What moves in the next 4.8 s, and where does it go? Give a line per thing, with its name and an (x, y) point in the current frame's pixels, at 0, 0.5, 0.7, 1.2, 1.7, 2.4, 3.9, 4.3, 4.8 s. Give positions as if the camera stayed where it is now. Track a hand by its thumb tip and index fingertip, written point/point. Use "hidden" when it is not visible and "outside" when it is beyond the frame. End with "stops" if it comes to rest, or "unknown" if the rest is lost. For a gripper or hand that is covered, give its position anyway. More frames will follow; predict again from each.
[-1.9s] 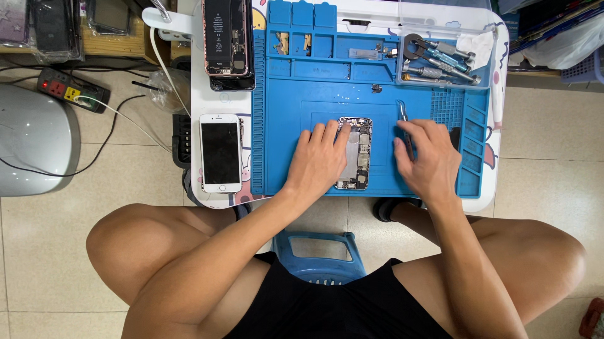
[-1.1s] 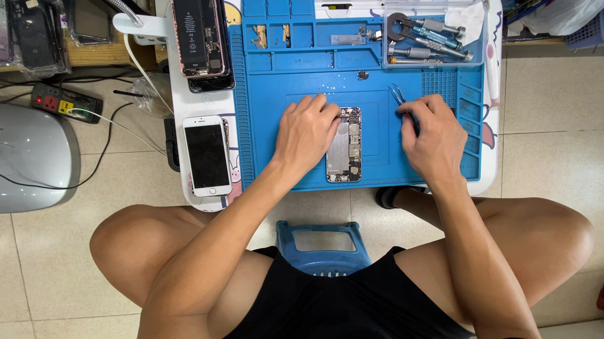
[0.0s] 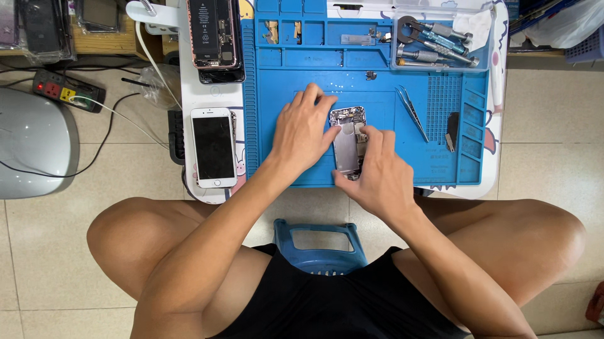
opened phone chassis without battery: (350, 143) (353, 142) (353, 139) (349, 133) (348, 133) (348, 132) (344, 130) (343, 130) (339, 130)
blue precision screwdriver: (442, 41) (442, 41) (442, 41) (442, 41) (440, 39) (474, 32) (360, 103) (354, 107) hidden
left hand: (336, 129)/(333, 103) (335, 160)/(349, 116) (335, 159)/(346, 113) (337, 158)/(342, 119) (339, 154)/(342, 122) (338, 153)/(346, 121) (332, 150)/(338, 124) (333, 150)/(337, 126) (333, 150)/(336, 128)
right hand: (332, 174)/(363, 131) (366, 163)/(362, 137) (376, 158)/(375, 127) (425, 85)/(425, 82) (455, 54)/(461, 49) (478, 30)/(482, 24) (356, 103)/(356, 100) (346, 105)/(350, 102) (337, 97)/(339, 89)

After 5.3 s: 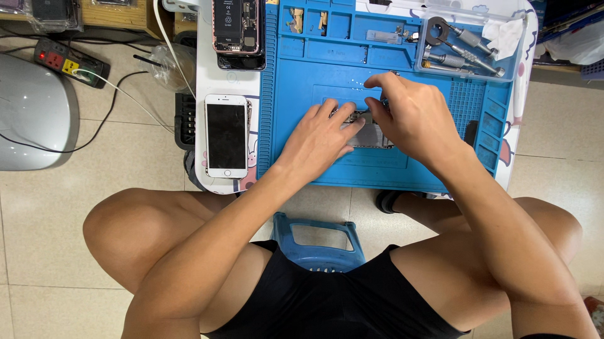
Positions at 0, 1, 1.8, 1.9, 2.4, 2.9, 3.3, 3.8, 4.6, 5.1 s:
right hand: (374, 98)/(370, 85) (370, 101)/(374, 92) (366, 108)/(371, 97) (372, 104)/(375, 98) (371, 111)/(375, 100) (376, 113)/(374, 102) (368, 110)/(374, 100) (372, 106)/(374, 101) (374, 110)/(373, 103) (373, 111)/(371, 102)

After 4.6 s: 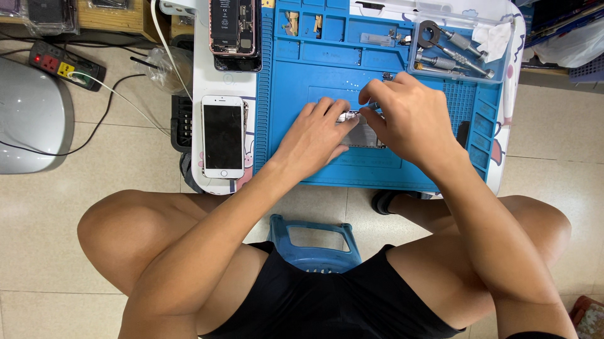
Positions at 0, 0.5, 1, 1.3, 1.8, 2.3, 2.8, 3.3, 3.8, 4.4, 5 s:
blue precision screwdriver: (369, 107) (367, 108) (369, 107) (369, 106) (369, 107) (370, 106) (371, 106) (373, 104) (421, 108) (412, 103) (403, 104)
left hand: (344, 147)/(351, 125) (344, 148)/(351, 124) (344, 147)/(351, 124) (344, 146)/(350, 123) (344, 146)/(351, 122) (344, 146)/(350, 122) (343, 147)/(350, 123) (344, 146)/(351, 123) (357, 132)/(358, 115) (355, 128)/(356, 112) (362, 130)/(359, 106)
right hand: (368, 111)/(368, 103) (368, 112)/(365, 103) (363, 106)/(366, 97) (363, 111)/(368, 102) (366, 108)/(368, 101) (366, 112)/(369, 99) (367, 108)/(370, 98) (370, 108)/(371, 100) (405, 101)/(415, 103) (404, 94)/(410, 99) (393, 96)/(400, 100)

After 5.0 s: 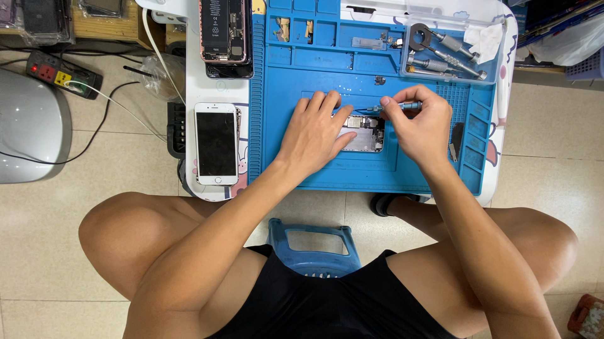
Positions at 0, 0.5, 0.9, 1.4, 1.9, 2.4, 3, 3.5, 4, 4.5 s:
blue precision screwdriver: (393, 107) (395, 106) (425, 99) (402, 112) (391, 114) (381, 110) hidden hidden (382, 112) (381, 112)
left hand: (354, 133)/(349, 110) (353, 134)/(352, 114) (355, 135)/(352, 111) (351, 139)/(353, 119) (352, 136)/(355, 123) (352, 137)/(354, 125) stops
right hand: (383, 99)/(390, 103) (386, 99)/(393, 102) (414, 91)/(419, 91) (392, 104)/(406, 102) (381, 105)/(394, 105) (377, 99)/(380, 98) (374, 105)/(371, 92) (375, 96)/(377, 90) (377, 108)/(377, 98) (371, 113)/(373, 98)

